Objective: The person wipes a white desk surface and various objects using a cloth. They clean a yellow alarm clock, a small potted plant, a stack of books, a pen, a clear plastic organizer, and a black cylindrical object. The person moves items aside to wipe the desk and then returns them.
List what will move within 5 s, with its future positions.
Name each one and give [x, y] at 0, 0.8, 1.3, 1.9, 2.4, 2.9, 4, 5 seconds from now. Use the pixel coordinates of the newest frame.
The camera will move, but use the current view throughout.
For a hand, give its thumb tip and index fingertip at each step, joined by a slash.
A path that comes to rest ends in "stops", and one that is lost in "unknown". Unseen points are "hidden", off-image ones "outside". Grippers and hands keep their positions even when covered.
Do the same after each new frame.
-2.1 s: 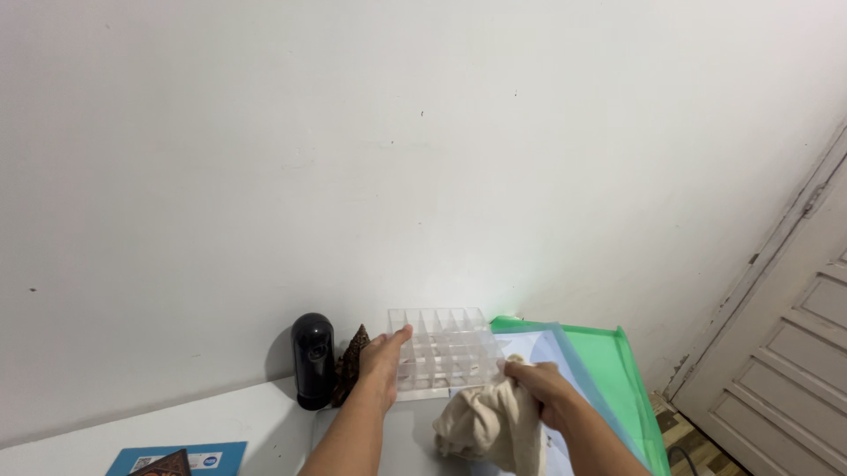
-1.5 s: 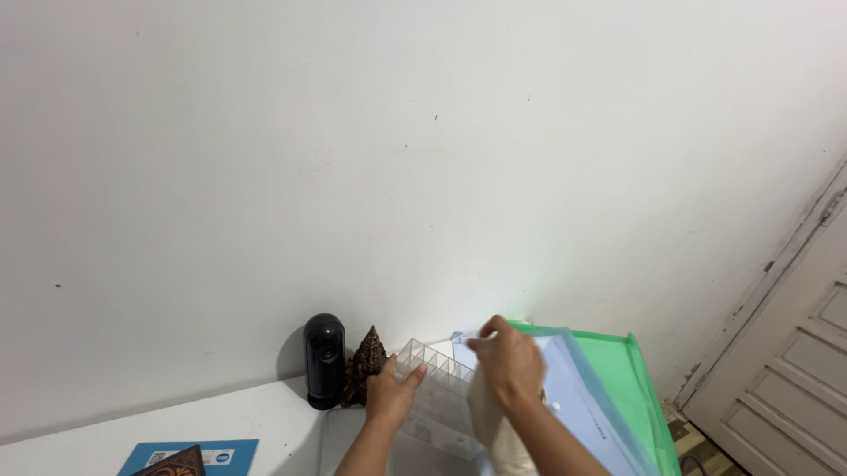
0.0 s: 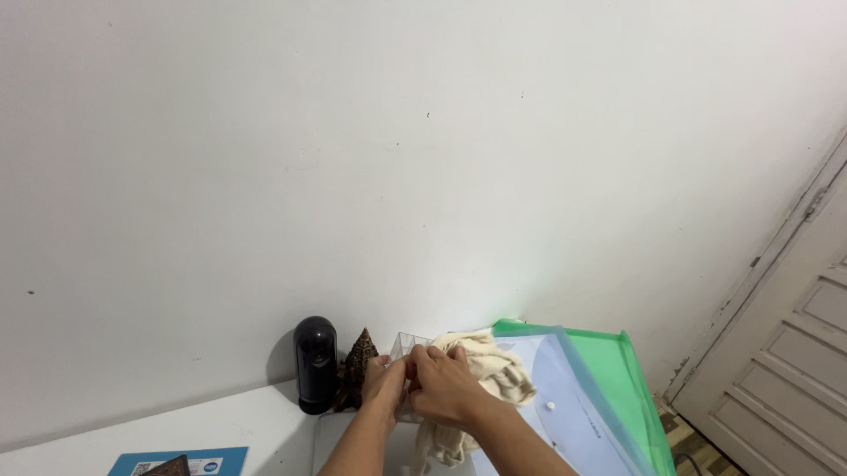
clear plastic compartment organizer: [409, 349] [413, 362] [402, 360] [387, 397] [396, 411] [388, 398] outside outside
cream cloth: [479, 383] [442, 418] [440, 431] [435, 459] [450, 457] [454, 452] hidden [431, 406]
left hand: [412, 360]/[387, 356] [409, 355]/[382, 345] [402, 364]/[370, 356] [375, 371]/[347, 361] [378, 382]/[357, 367] [358, 372]/[342, 360] outside [213, 372]/[168, 353]
right hand: [417, 404]/[415, 373] [448, 378]/[445, 371] [409, 408]/[416, 404] [415, 419]/[423, 411] [455, 428]/[455, 417] [444, 421]/[455, 410] [236, 443]/[237, 442] [307, 365]/[309, 336]

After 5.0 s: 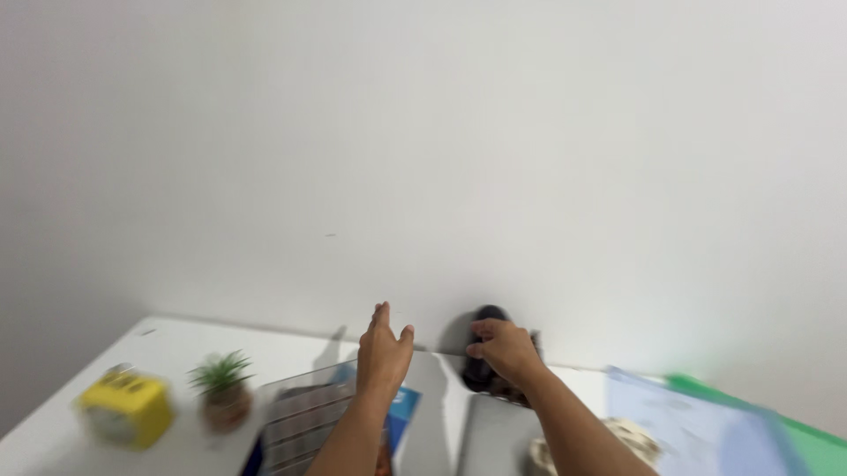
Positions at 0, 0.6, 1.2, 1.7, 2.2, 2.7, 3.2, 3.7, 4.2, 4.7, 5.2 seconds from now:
cream cloth: [609, 447] [609, 447] [609, 447] [609, 447] [609, 447] [609, 447] [609, 447] [595, 445] [617, 372] [602, 360] [591, 354]
black cylindrical device: [484, 344] [484, 344] [484, 344] [484, 344] [486, 332] [494, 330] [514, 299] [544, 343] hidden hidden hidden
left hand: [409, 327]/[382, 301] [667, 416]/[646, 374] [551, 345]/[533, 315] [457, 327]/[436, 298] [477, 335]/[456, 299] [495, 340]/[478, 308] [522, 310]/[498, 271] [549, 354]/[530, 308] [619, 308]/[614, 303] [587, 287]/[562, 284] [596, 309]/[550, 300]
right hand: [472, 351]/[477, 328] outside/[804, 471] [651, 400]/[665, 375] [525, 345]/[530, 317] [499, 330]/[500, 295] [501, 342]/[499, 302] [583, 438]/[596, 407] [615, 383]/[624, 378] [637, 279]/[629, 277] [628, 313]/[615, 325] [610, 321]/[596, 323]

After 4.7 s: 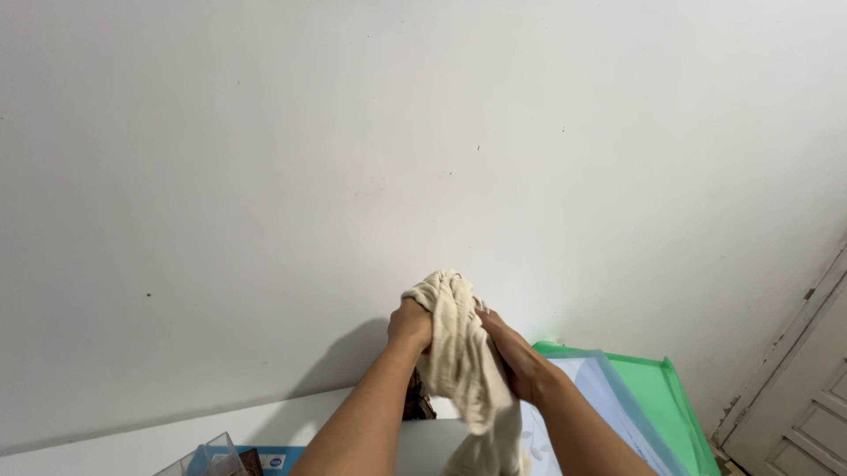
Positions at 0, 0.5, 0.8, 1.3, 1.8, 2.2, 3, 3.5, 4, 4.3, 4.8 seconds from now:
cream cloth: [463, 357] [455, 354] [462, 358] [447, 375] [491, 377] [457, 382] [509, 406] [501, 396] [501, 396] [502, 401] [484, 380]
black cylindrical device: hidden hidden [413, 307] [395, 331] [411, 343] [423, 354] [463, 368] [450, 371] [445, 390] [441, 404] [442, 359]
left hand: [442, 290]/[422, 292] [454, 307]/[416, 309] [434, 296]/[393, 308] [416, 323]/[389, 320] [400, 314]/[359, 326] [428, 318]/[433, 342] [456, 373]/[452, 339] [420, 338]/[418, 369] [445, 361]/[427, 393] [462, 376]/[438, 412] [435, 328]/[451, 375]
right hand: [477, 305]/[473, 317] [467, 315]/[458, 320] [468, 326]/[450, 349] [471, 352]/[463, 354] [511, 326]/[503, 334] [451, 329]/[442, 322] [517, 353]/[511, 367] [507, 357]/[531, 338] [498, 363]/[526, 345] [492, 366]/[522, 343] [499, 327]/[500, 320]

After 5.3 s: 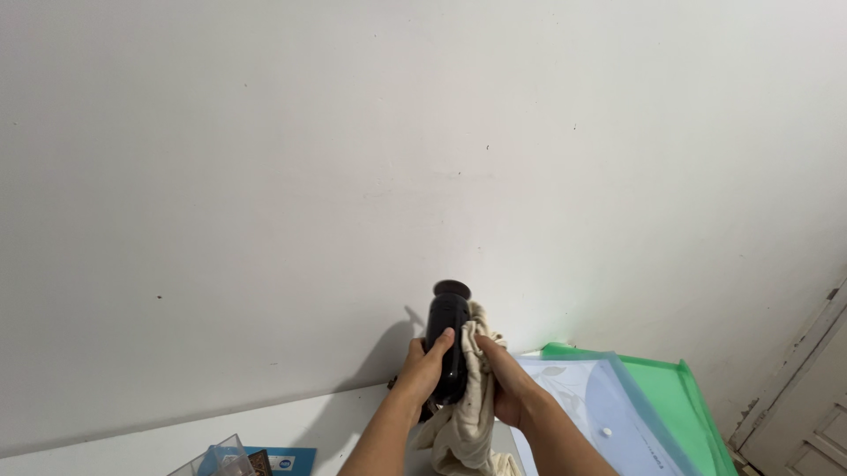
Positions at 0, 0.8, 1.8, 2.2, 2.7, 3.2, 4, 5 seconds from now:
cream cloth: [472, 397] [496, 410] [488, 392] [464, 404] [461, 406] [465, 406] [483, 428] hidden
black cylindrical device: [447, 341] [440, 350] [452, 377] [433, 345] [435, 332] [437, 345] [436, 396] [224, 374]
left hand: [449, 333]/[435, 350] [403, 304]/[356, 320] [462, 374]/[459, 411] [449, 348]/[438, 367] [457, 346]/[429, 355] [456, 366]/[411, 361] [441, 436]/[414, 386] [218, 386]/[194, 348]
right hand: [476, 337]/[452, 353] [481, 365]/[492, 353] [472, 329]/[491, 332] [461, 338]/[462, 354] [471, 346]/[453, 363] [475, 342]/[466, 346] [467, 383]/[476, 373] [172, 378]/[196, 329]

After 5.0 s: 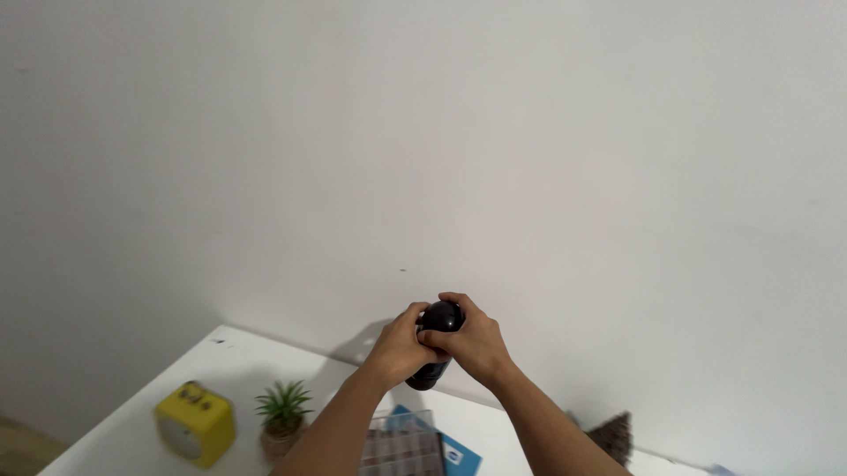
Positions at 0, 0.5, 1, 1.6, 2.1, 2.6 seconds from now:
black cylindrical device: [435, 344] [369, 368] [368, 374] [366, 353] stops
left hand: [446, 357]/[435, 315] [376, 371]/[361, 338] [375, 378]/[359, 351] [479, 335]/[442, 267] [665, 464]/[642, 401] [642, 430]/[644, 417]
right hand: [423, 336]/[443, 301] [357, 355]/[368, 319] [356, 361]/[364, 327] [469, 307]/[482, 294] [696, 445]/[718, 425] [651, 454]/[659, 433]

